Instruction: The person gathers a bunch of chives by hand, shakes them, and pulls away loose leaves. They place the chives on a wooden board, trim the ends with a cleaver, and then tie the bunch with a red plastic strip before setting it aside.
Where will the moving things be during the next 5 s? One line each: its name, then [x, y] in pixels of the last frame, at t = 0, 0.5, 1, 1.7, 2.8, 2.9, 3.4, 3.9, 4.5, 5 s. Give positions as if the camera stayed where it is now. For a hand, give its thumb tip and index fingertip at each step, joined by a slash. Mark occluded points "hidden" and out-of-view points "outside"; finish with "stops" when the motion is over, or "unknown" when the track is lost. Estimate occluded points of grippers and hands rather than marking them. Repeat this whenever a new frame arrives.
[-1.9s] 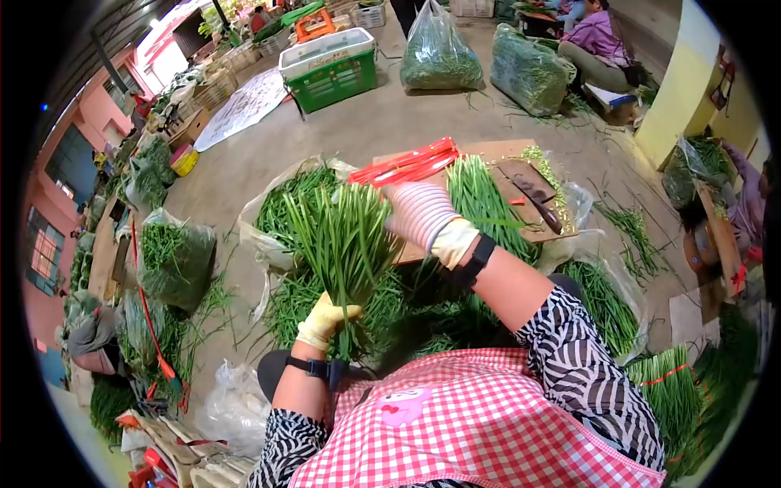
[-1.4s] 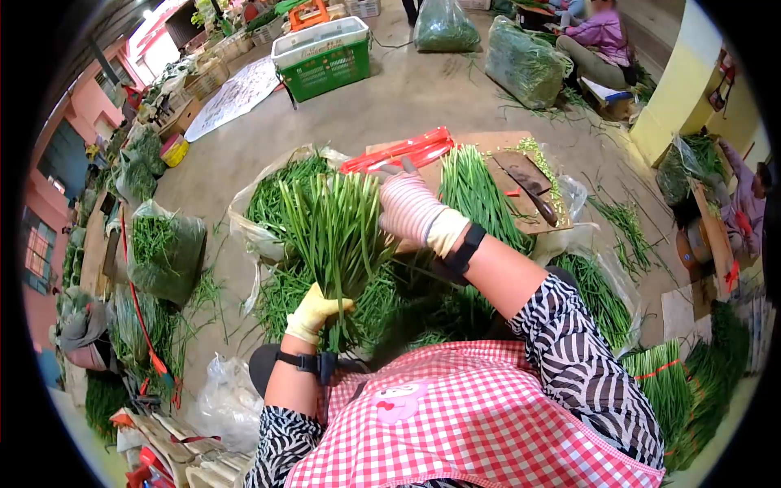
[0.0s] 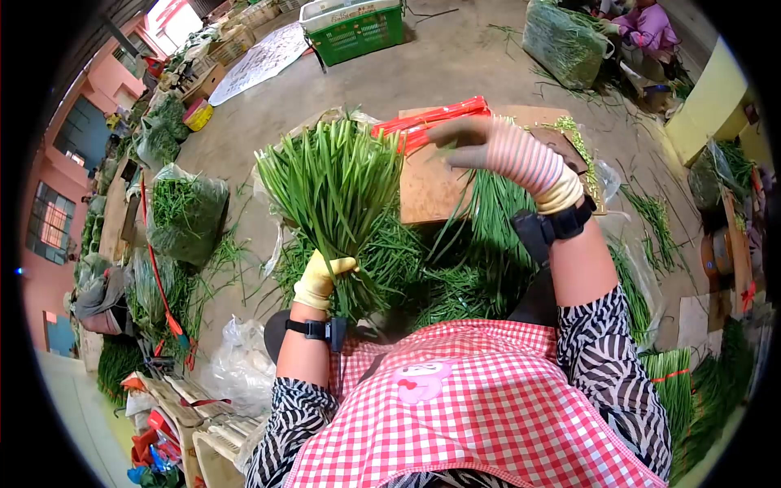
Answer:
bunch of green chives: [336, 213] [347, 214] [346, 215] [340, 220] [367, 222] [368, 221] [374, 224] [381, 230] [381, 225] [389, 223]
left hand: [351, 261]/[355, 253] [360, 263]/[364, 252] [359, 262]/[366, 254] [345, 267]/[355, 249] [375, 270]/[385, 249] [376, 272]/[383, 254] [381, 272]/[389, 253] [377, 283]/[390, 260] [383, 274]/[391, 255] [385, 277]/[390, 258]
right hand: [451, 145]/[439, 131] [430, 146]/[435, 137] [403, 186]/[399, 171] [447, 148]/[431, 150] [428, 167]/[438, 146] [426, 160]/[433, 145] [397, 190]/[405, 145] [421, 160]/[420, 155] [420, 169]/[422, 153] [421, 179]/[417, 127]

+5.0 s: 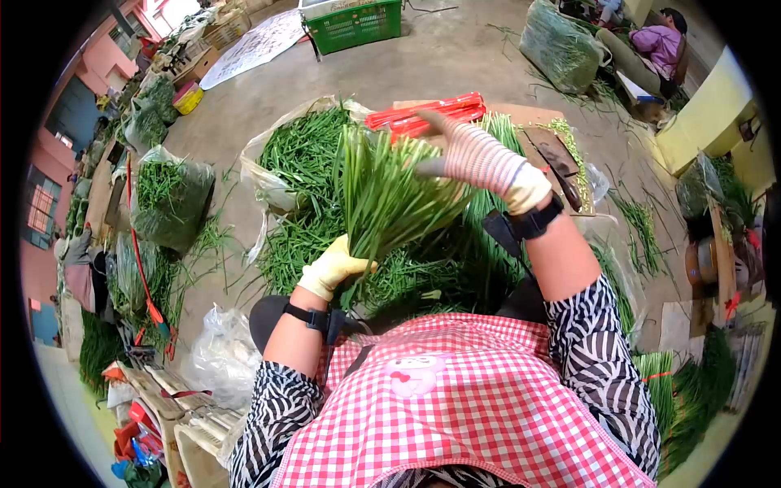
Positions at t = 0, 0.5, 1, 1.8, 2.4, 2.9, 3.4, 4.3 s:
left hand: [376, 265]/[381, 247] [380, 270]/[382, 257] [377, 268]/[381, 251] [382, 268]/[388, 248] [378, 268]/[387, 249] [379, 272]/[388, 250] [380, 250]/[387, 229] [397, 252]/[413, 228]
right hand: [420, 167]/[419, 116] [434, 159]/[419, 137] [456, 190]/[441, 156] [412, 188]/[409, 163] [469, 182]/[456, 163] [406, 169]/[398, 168] [450, 266]/[437, 231] [380, 228]/[381, 211]

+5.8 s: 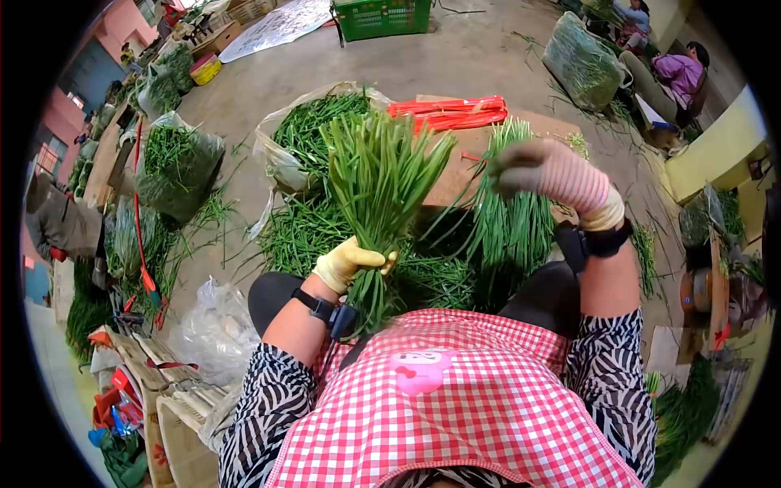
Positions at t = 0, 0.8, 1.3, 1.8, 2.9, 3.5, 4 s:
bunch of green chives: [379, 207] [393, 213] [393, 211] [389, 207] [393, 205] [393, 208] [400, 211]
left hand: [383, 261]/[402, 237] [389, 270]/[405, 255] [388, 266]/[401, 258] [392, 254]/[403, 244] [407, 246]/[412, 235] [408, 245]/[412, 237] [404, 254]/[414, 238]
right hand: [504, 176]/[497, 176] [441, 177]/[442, 150] [447, 168]/[449, 161] [596, 96]/[588, 86] [404, 179]/[416, 172] [434, 199]/[421, 157] [443, 154]/[447, 149]

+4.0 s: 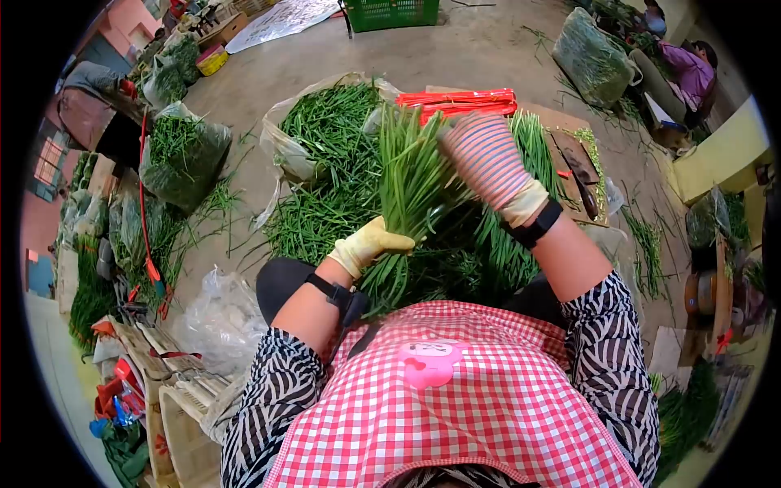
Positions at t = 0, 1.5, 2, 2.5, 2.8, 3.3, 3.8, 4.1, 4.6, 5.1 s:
left hand: [412, 244]/[423, 228] [418, 247]/[428, 228] [412, 245]/[419, 230] [418, 249]/[427, 228] [414, 245]/[422, 224] [419, 244]/[423, 224] [417, 248]/[425, 225] [411, 239]/[419, 224] [415, 244]/[422, 221] [408, 236]/[414, 215]
right hand: [454, 145]/[458, 140] [448, 169]/[450, 185] [519, 170]/[518, 170] [445, 150]/[455, 146] [484, 199]/[463, 178] [427, 163]/[432, 141] [555, 79]/[541, 71] [559, 150]/[546, 126] [447, 162]/[453, 144] [525, 194]/[507, 162]

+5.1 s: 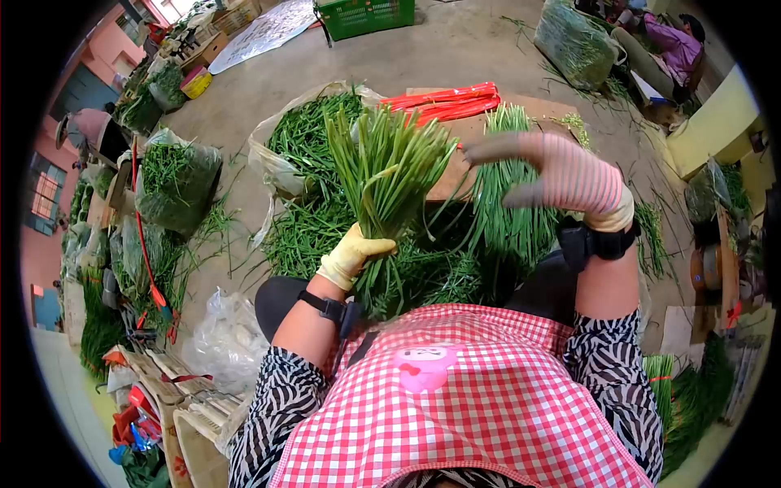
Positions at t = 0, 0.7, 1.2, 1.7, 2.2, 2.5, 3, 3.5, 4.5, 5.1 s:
bunch of green chives: [387, 201] [409, 211] [411, 219] [415, 220] [403, 212] [409, 214] [394, 211] [381, 209] [393, 198] [389, 185]
left hand: [395, 243]/[399, 222] [406, 266]/[412, 214] [405, 269]/[416, 226] [407, 268]/[417, 245] [399, 259]/[406, 238] [405, 259]/[413, 238] [394, 259]/[407, 247] [381, 253]/[394, 244] [417, 235]/[422, 210] [407, 217]/[409, 198]
right hand: [502, 192]/[480, 160] [450, 168]/[441, 150] [458, 176]/[456, 162] [461, 176]/[464, 168] [523, 190]/[510, 180] [445, 159]/[444, 149] [518, 90]/[506, 91] [471, 144]/[451, 108] [398, 145]/[399, 157] [456, 136]/[454, 142]

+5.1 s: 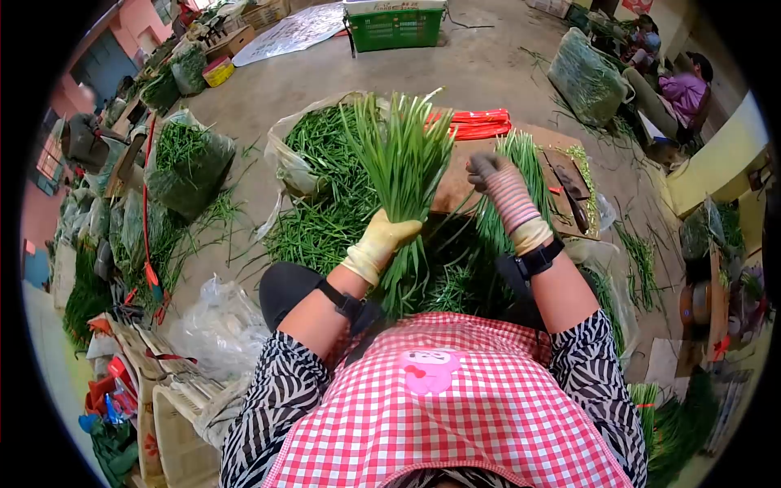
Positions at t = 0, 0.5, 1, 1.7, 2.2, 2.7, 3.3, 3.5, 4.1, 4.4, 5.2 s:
bunch of green chives: [406, 193] [460, 188] [468, 257] [466, 264] [466, 266] [469, 276] [455, 269] [456, 269] [456, 275] [458, 276] [417, 228]
left hand: [420, 224]/[423, 207] [468, 237]/[444, 178] [421, 202]/[455, 182] [438, 203]/[473, 187] [445, 207]/[473, 182] [451, 214]/[467, 195] [432, 220]/[467, 192] [434, 218]/[468, 196] [438, 216]/[459, 197] [440, 217]/[460, 205] [372, 178]/[371, 158]
right hand: [473, 155]/[469, 161] [449, 166]/[442, 165] [480, 299]/[459, 283] [488, 216]/[492, 189] [459, 205]/[467, 201] [463, 197]/[465, 192] [418, 185]/[424, 186] [421, 188]/[426, 192] [439, 210]/[429, 205] [416, 156]/[414, 147] [526, 152]/[507, 148]

